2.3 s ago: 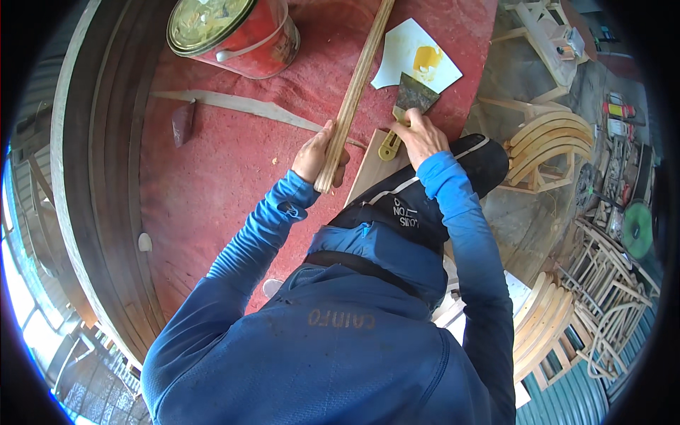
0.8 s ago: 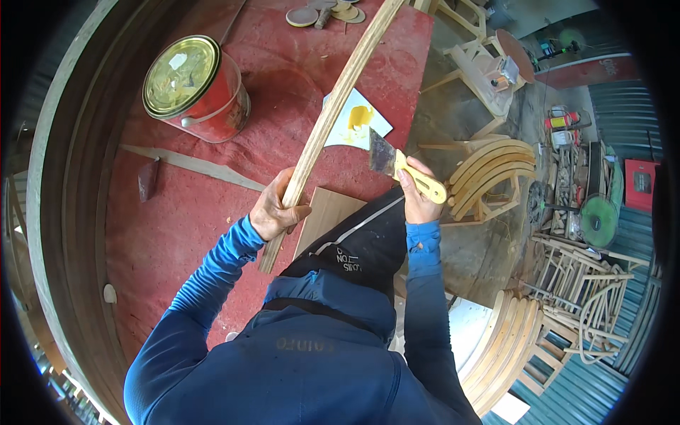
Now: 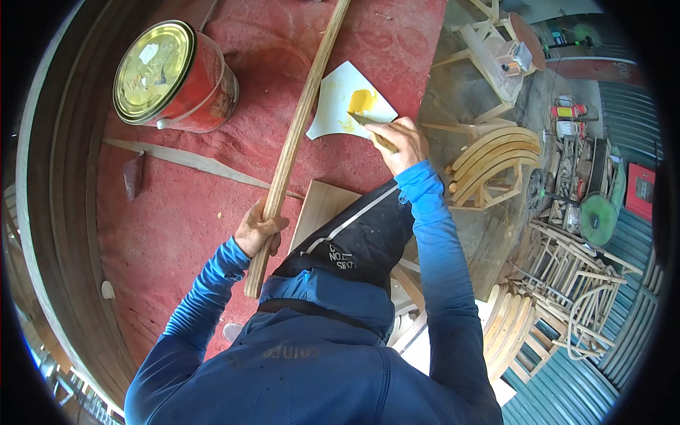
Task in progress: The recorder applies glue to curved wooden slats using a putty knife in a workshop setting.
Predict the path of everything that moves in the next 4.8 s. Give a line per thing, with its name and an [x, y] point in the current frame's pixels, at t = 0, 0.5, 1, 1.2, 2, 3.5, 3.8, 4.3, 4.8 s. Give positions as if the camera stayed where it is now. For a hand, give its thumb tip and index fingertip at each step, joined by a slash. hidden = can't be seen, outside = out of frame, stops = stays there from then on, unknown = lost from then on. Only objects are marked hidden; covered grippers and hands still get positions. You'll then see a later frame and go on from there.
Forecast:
curved wooden slat: [300, 122] [289, 133] [287, 142] [287, 142] [291, 135] stops
putty knife with yellow handle: [372, 131] [376, 133] [329, 161] [334, 169] [330, 152] [357, 132] [341, 135] [341, 147] [349, 129]
left hand: [287, 222]/[285, 202] [281, 222]/[277, 196] [280, 222]/[279, 201] [280, 222]/[277, 200] [284, 222]/[277, 199] [273, 223]/[284, 203] [272, 223]/[283, 205] [265, 222]/[284, 204] [282, 221]/[277, 204]
right hand: [374, 136]/[371, 126] [378, 139]/[375, 130] [342, 179]/[327, 160] [348, 184]/[331, 165] [344, 169]/[325, 148] [376, 121]/[369, 125] [352, 118]/[349, 124] [360, 138]/[351, 137] [353, 137]/[352, 123]

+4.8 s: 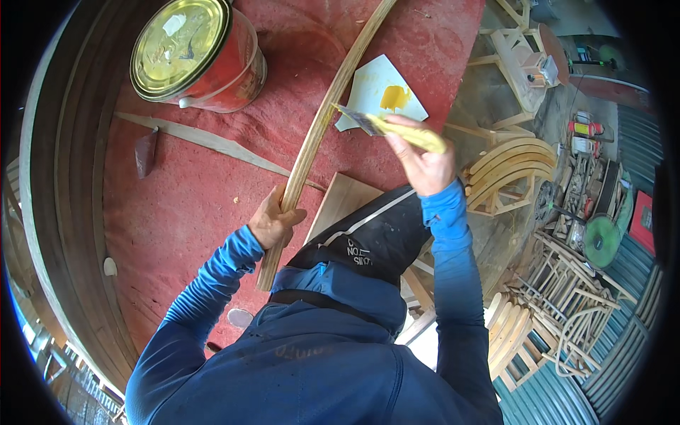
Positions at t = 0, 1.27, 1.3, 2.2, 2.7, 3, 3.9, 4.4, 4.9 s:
curved wooden slat: [320, 125] [321, 124] [321, 125] [325, 133] [323, 140] [320, 121] [309, 145] [307, 149] [312, 143]
putty knife with yellow handle: [387, 127] [350, 142] [352, 143] [387, 190] [396, 198] [421, 182] [354, 145] [359, 150] [352, 159]
left hand: [304, 213]/[299, 194] [291, 195]/[299, 195] [286, 191]/[298, 194] [287, 188]/[305, 209] [292, 181]/[312, 190] [301, 205]/[301, 189] [270, 275]/[275, 251] [268, 265]/[268, 246] [264, 260]/[268, 243]
right hand: [391, 136]/[391, 122] [358, 150]/[353, 136] [358, 152]/[353, 138] [405, 204]/[403, 186] [422, 207]/[421, 189] [462, 197]/[455, 180] [363, 172]/[349, 155] [371, 176]/[354, 160] [364, 186]/[348, 168]

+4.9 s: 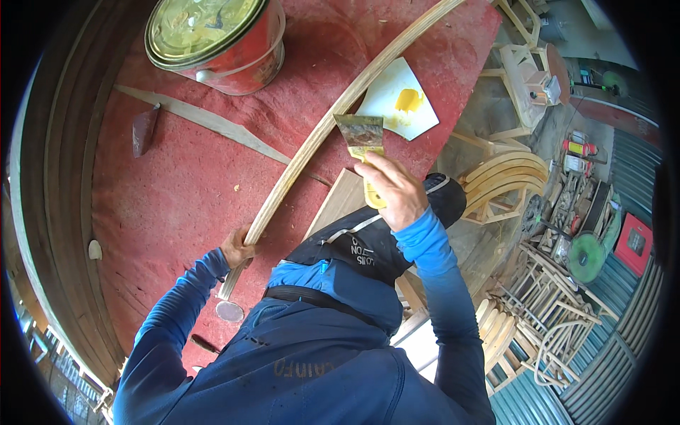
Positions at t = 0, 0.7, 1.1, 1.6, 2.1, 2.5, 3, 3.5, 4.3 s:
putty knife with yellow handle: [367, 156] [366, 150] [373, 139] [376, 135] [369, 141] [361, 141] [364, 147] [356, 134] [367, 147]
left hand: [259, 253]/[264, 236] [258, 253]/[263, 240] [261, 255]/[265, 240] [258, 255]/[262, 242] [254, 253]/[258, 243] [254, 252]/[259, 244] [260, 253]/[262, 242] [247, 257]/[261, 250] [246, 255]/[260, 250]
right hand: [375, 184]/[362, 165] [373, 182]/[358, 165] [379, 166]/[367, 143] [380, 160]/[373, 141] [378, 173]/[365, 148] [360, 177]/[349, 159] [367, 176]/[354, 158] [359, 166]/[346, 147] [373, 177]/[358, 160]

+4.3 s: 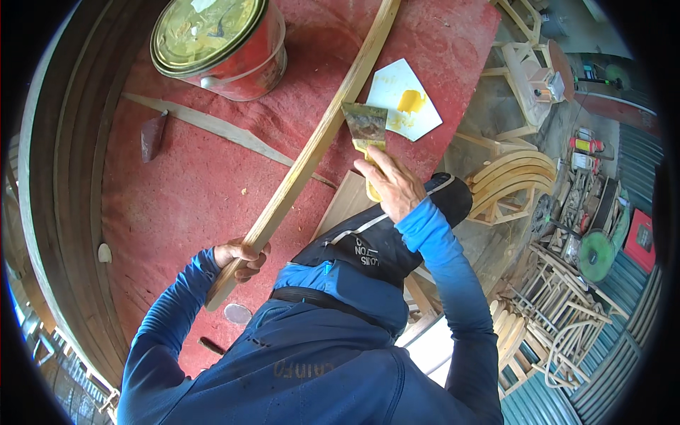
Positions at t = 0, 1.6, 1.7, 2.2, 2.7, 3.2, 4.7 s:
curved wooden slat: [320, 141] [321, 140] [319, 140] [318, 144] [319, 140] [304, 153] [308, 141]
putty knife with yellow handle: [370, 149] [378, 149] [379, 149] [370, 158] [378, 163] [441, 165] [440, 166]
left hand: [253, 257]/[267, 253] [272, 258]/[275, 250] [272, 259]/[274, 251] [275, 258]/[276, 250] [275, 257]/[273, 247] [253, 300]/[248, 288] [254, 295]/[249, 285]
right hand: [376, 179]/[361, 162] [384, 165]/[378, 146] [385, 165]/[379, 146] [375, 184]/[363, 167] [387, 177]/[384, 159] [449, 175]/[453, 164] [448, 176]/[451, 165]

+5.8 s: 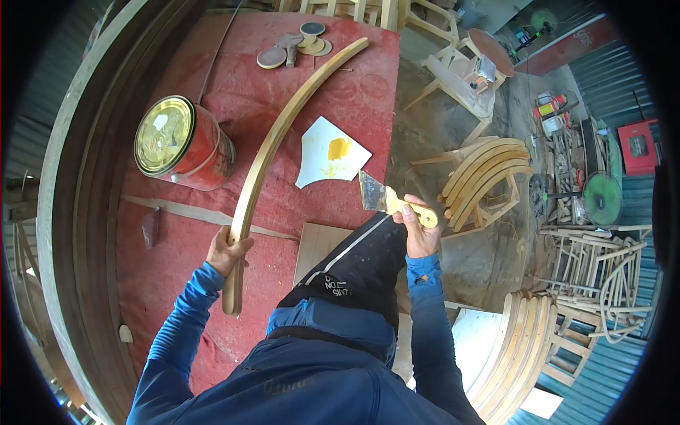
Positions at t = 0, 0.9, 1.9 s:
curved wooden slat: [271, 143] [302, 140] [299, 165]
putty knife with yellow handle: [395, 203] [403, 213] [411, 215]
left hand: [250, 242]/[243, 238] [280, 235]/[271, 190] [277, 178]/[306, 191]
right hand: [407, 207]/[408, 197] [417, 219]/[421, 209] [431, 223]/[434, 212]

